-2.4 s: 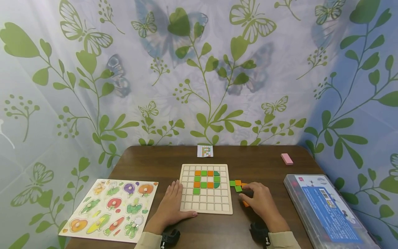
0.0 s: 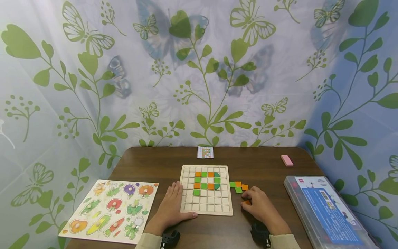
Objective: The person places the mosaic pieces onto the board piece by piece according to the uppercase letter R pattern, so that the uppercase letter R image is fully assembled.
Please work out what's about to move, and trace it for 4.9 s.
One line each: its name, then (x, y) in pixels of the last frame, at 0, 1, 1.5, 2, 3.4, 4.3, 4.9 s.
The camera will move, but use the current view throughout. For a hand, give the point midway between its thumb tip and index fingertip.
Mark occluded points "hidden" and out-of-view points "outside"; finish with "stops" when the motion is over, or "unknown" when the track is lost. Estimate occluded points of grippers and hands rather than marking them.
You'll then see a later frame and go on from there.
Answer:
orange square mosaic tile: (248, 203) (247, 201) (243, 199) (236, 198) (202, 197) (196, 198) (196, 199)
right hand: (245, 203) (245, 203) (241, 201) (234, 199) (201, 200) (195, 201) (204, 200)

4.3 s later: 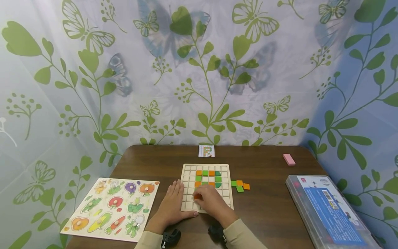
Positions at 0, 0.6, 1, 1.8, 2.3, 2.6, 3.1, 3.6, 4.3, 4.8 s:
right hand: (196, 200) (205, 199) (216, 196) (237, 192) (241, 191) (242, 191) (242, 191) (242, 192) (240, 193) (240, 194)

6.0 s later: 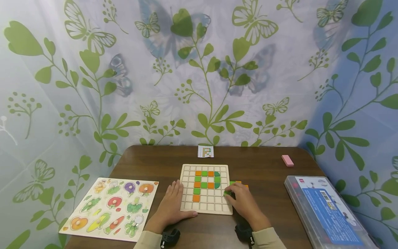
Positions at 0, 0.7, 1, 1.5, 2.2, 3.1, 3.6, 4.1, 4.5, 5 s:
green square mosaic tile: (228, 192) (206, 200) (199, 201) (196, 204) stops
right hand: (227, 195) (206, 202) (199, 206) (196, 208) (196, 209) (202, 204) (212, 196) (226, 188) (236, 184) (245, 184)

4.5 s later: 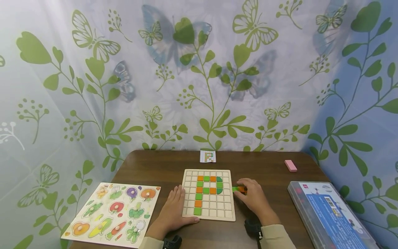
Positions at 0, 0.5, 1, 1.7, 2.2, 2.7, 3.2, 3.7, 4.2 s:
orange square mosaic tile: (248, 193) (248, 193) (248, 193) (248, 192) (248, 192) (249, 192) (246, 191) (242, 191) (235, 191)
right hand: (239, 189) (247, 189) (249, 192) (250, 194) (250, 194) (250, 193) (248, 192) (243, 192) (236, 194)

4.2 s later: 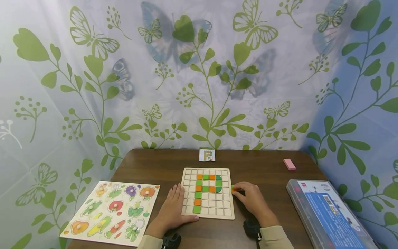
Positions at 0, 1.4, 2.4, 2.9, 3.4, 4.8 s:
orange square mosaic tile: (234, 190) (208, 196) stops
right hand: (235, 192) (208, 198) (206, 197) (209, 197) (212, 196) (236, 188)

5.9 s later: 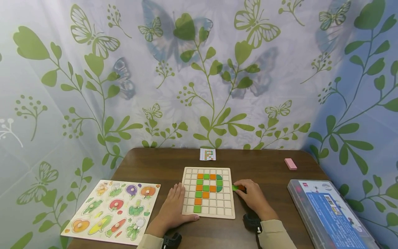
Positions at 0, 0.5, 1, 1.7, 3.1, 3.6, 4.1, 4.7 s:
green square mosaic tile: (235, 187) (236, 187) (231, 189) (220, 196) (213, 201) stops
right hand: (238, 189) (238, 188) (233, 190) (221, 198) (214, 203) (216, 200) (224, 191) (239, 183)

